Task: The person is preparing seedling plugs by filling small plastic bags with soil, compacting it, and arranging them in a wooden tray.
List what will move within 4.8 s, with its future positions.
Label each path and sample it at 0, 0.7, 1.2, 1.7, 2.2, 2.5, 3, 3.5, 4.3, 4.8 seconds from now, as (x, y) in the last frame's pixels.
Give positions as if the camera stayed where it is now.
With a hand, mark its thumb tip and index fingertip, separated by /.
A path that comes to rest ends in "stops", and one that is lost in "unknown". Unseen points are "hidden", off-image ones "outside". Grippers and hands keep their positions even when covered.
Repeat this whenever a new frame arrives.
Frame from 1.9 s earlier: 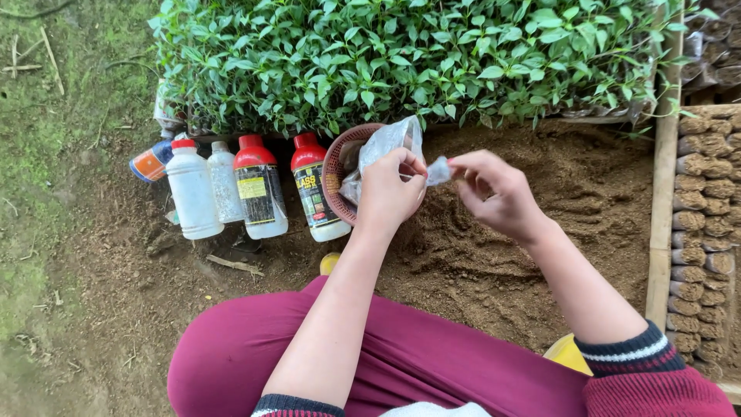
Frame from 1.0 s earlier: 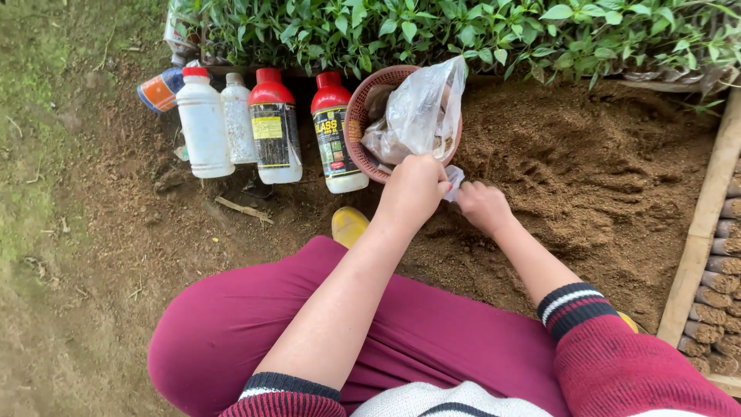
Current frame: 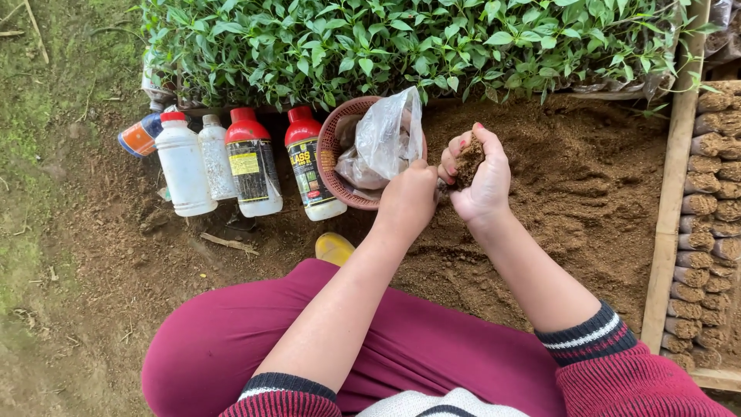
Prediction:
left hand: (427, 185)/(427, 185) (431, 192)/(427, 183) (435, 193)/(429, 180) (430, 188)/(431, 174) (432, 187)/(440, 168) (427, 197)/(436, 147) (444, 196)/(446, 176) (443, 200)/(444, 178) (439, 211)/(440, 189) (444, 210)/(442, 188)
right hand: (483, 122)/(470, 146) (481, 126)/(463, 159) (476, 131)/(457, 163) (441, 145)/(434, 156) (441, 176)/(443, 149) (449, 178)/(441, 152) (461, 152)/(458, 149) (444, 224)/(453, 219) (477, 114)/(480, 162) (468, 119)/(463, 162)

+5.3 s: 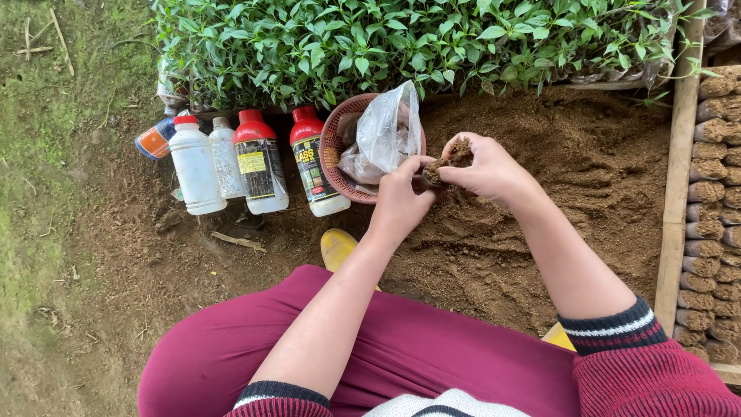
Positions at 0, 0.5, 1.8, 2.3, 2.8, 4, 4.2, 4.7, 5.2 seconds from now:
small clear plastic seedling bag: (430, 176) (437, 176) (432, 177) (431, 181) (433, 178) (434, 178) (432, 177) (435, 178) (438, 189)
left hand: (442, 185)/(436, 166) (438, 191)/(436, 167) (440, 188)/(436, 160) (439, 187)/(439, 159) (448, 190)/(440, 162) (454, 189)/(447, 161) (449, 191)/(444, 162) (445, 194)/(437, 162) (453, 210)/(442, 156)
right hand: (440, 176)/(449, 168) (447, 151)/(447, 149) (442, 181)/(440, 165) (445, 182)/(442, 166) (463, 171)/(442, 164) (451, 223)/(455, 203) (461, 204)/(459, 202) (462, 170)/(442, 160) (495, 222)/(453, 153)

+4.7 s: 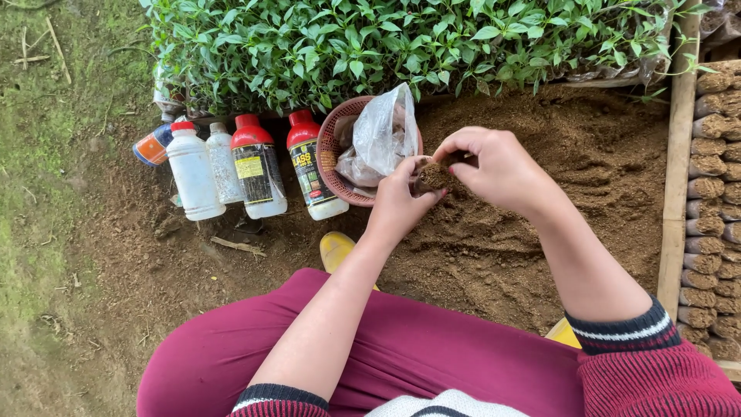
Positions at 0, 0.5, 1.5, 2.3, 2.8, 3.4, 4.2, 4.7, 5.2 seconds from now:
small clear plastic seedling bag: (431, 178) (432, 192) (541, 316) (715, 353) outside outside outside stops
left hand: (441, 193)/(432, 162) (449, 210)/(437, 156) (474, 302)/(484, 257) (466, 381)/(475, 353) (495, 346)/(504, 329) (502, 336)/(510, 322) (511, 318)/(517, 301) (489, 389)/(483, 339) (455, 311)/(459, 289)
right hand: (457, 169)/(437, 160) (491, 221)/(448, 153) (563, 319)/(541, 296) (720, 349)/(702, 334) outside outside (718, 261)/(710, 259) (502, 385)/(461, 375) outside

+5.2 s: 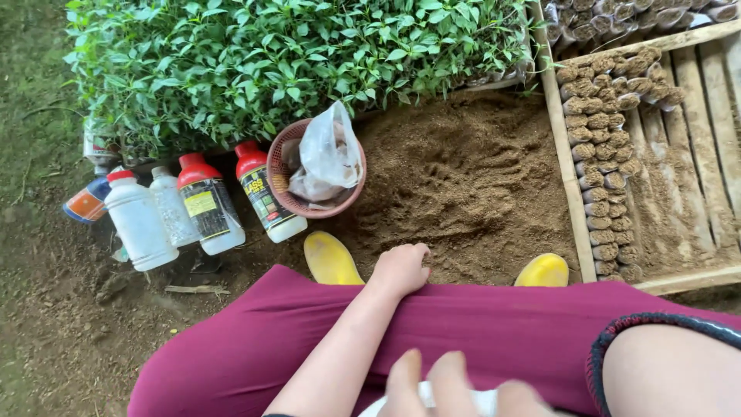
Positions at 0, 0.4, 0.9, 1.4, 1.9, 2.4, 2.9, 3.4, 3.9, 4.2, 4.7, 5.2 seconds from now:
small clear plastic seedling bag: hidden hidden hidden (367, 176) (391, 180) (391, 184) (391, 191) (398, 193) stops
left hand: (426, 271)/(424, 255) (436, 276)/(435, 271) (398, 249)/(394, 246) (388, 211)/(378, 197) (376, 176)/(367, 173) (385, 193)/(388, 186) (386, 201)/(386, 181) (391, 199)/(398, 189) (399, 203)/(397, 193) stops
right hand: (496, 404)/(483, 409) (402, 191)/(402, 187) (362, 178)/(351, 169) (371, 174)/(361, 165) (394, 182)/(385, 152) (422, 173)/(410, 151) (403, 198)/(399, 184) (419, 166)/(421, 181) (413, 126)/(416, 150) (412, 127)/(411, 149) (409, 130)/(409, 157) (407, 132)/(403, 158)

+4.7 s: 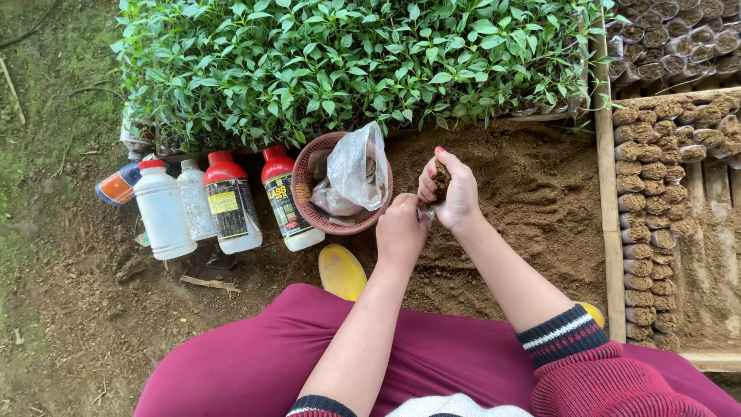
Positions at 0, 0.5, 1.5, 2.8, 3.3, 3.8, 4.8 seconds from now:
small clear plastic seedling bag: (425, 212) (424, 211) (423, 208) (434, 206) (426, 205) (421, 196) (431, 202)
left hand: (420, 219)/(418, 207) (419, 218)/(417, 210) (422, 218)/(418, 205) (427, 227)/(432, 179) (432, 219)/(432, 189) (429, 206)/(425, 181) (434, 216)/(430, 188)
right hand: (442, 145)/(437, 174) (440, 146)/(431, 175) (440, 155)/(437, 189) (442, 208)/(438, 190) (449, 179)/(446, 172) (440, 229)/(442, 213) (466, 119)/(472, 162)

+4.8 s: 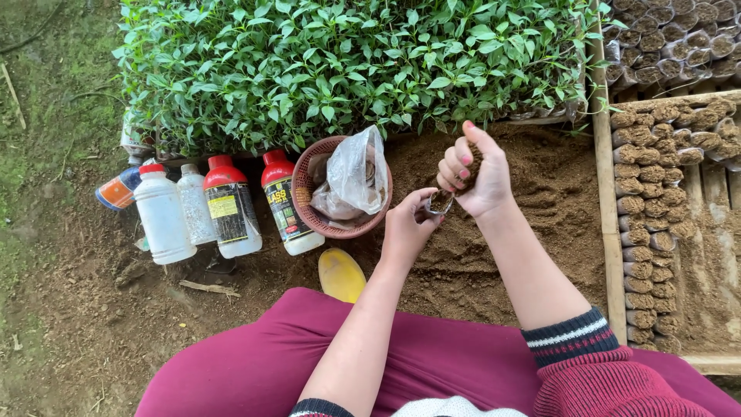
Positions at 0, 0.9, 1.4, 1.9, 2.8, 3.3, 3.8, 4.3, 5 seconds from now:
right hand: (471, 122)/(477, 164) (431, 176)/(457, 185) (439, 206)/(449, 197) (438, 210)/(450, 200) (433, 181)/(456, 184) (445, 142)/(466, 185) (456, 135)/(460, 174) (442, 211)/(453, 196) (445, 151)/(459, 179)

